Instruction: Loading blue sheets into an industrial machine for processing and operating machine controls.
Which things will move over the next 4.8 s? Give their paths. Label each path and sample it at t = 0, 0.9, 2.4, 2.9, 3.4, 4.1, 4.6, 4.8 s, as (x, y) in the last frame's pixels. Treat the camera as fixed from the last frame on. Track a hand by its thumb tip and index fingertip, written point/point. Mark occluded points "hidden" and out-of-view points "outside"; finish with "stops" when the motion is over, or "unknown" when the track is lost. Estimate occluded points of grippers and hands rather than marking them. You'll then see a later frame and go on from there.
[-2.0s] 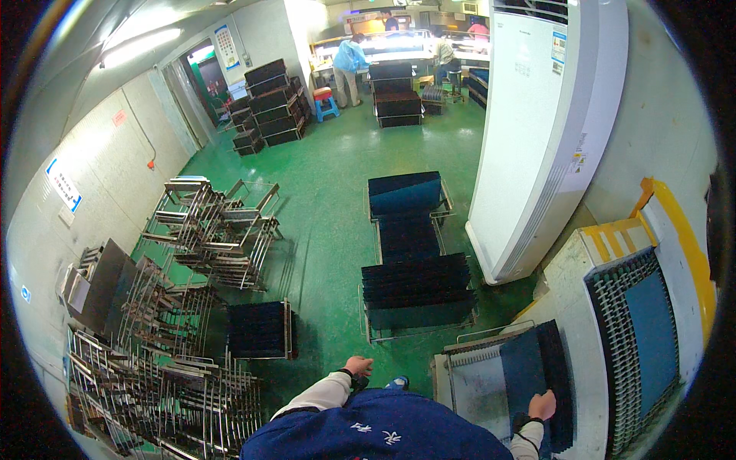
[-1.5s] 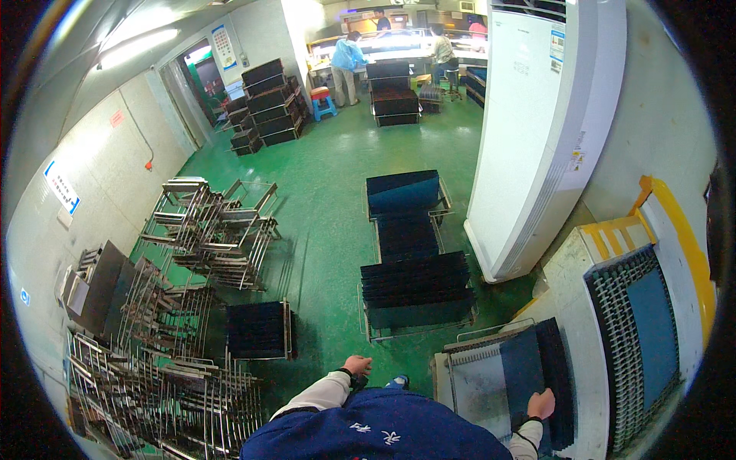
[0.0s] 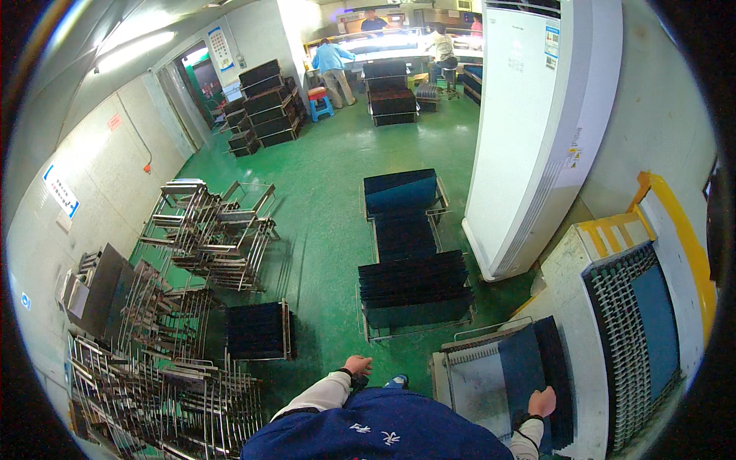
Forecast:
blue rectangular sheet: (522, 376) (524, 377) (521, 379) (529, 374) (602, 370) (633, 359) (643, 348) (644, 351)
left hand: (371, 358)/(370, 362) (373, 359)/(371, 362) (365, 358)/(364, 362) (357, 353)/(355, 355) (366, 348)/(366, 350) (364, 335)/(364, 339) stops
right hand: (540, 395)/(548, 390) (541, 393)/(548, 391) (539, 395)/(548, 391) (554, 390)/(568, 383) (597, 419)/(592, 421) (610, 393)/(604, 390) (617, 376)/(610, 375) (614, 371)/(621, 368)

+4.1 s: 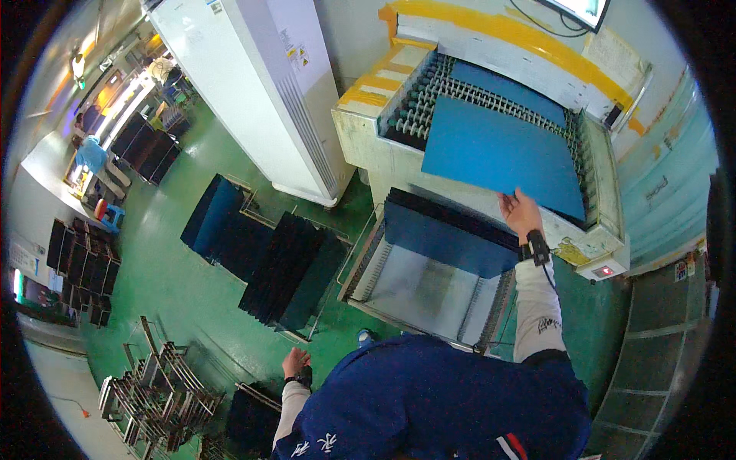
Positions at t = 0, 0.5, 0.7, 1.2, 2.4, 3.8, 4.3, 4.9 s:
blue rectangular sheet: (504, 153) (510, 132) (519, 132) (529, 122) (484, 128) stops
left hand: (292, 349)/(298, 350) (292, 351)/(299, 352) (294, 353)/(300, 354) (294, 359)/(301, 360) (306, 355)/(310, 355) (308, 362)/(312, 364) stops
right hand: (518, 187)/(510, 190) (507, 172)/(501, 177) (501, 170)/(505, 162) (500, 161)/(505, 150) (462, 253)/(462, 239) (460, 233)/(465, 223) stops

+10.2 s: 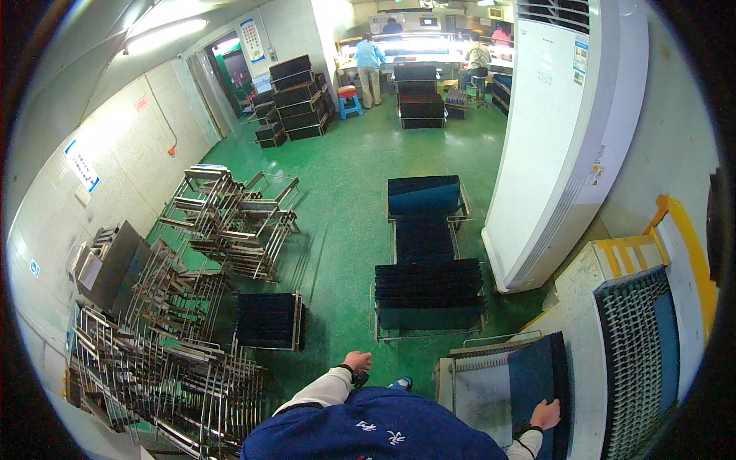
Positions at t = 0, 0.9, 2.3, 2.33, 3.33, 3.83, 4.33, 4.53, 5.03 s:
blue rectangular sheet: (530, 386) (530, 386) (631, 390) (630, 389) (663, 360) stops
right hand: (547, 403)/(557, 401) (547, 403)/(557, 401) (597, 443)/(601, 440) (600, 439)/(602, 437) (626, 393)/(622, 390) (595, 396)/(590, 396) (553, 405)/(559, 404) (549, 404)/(556, 402) (547, 405)/(552, 405)

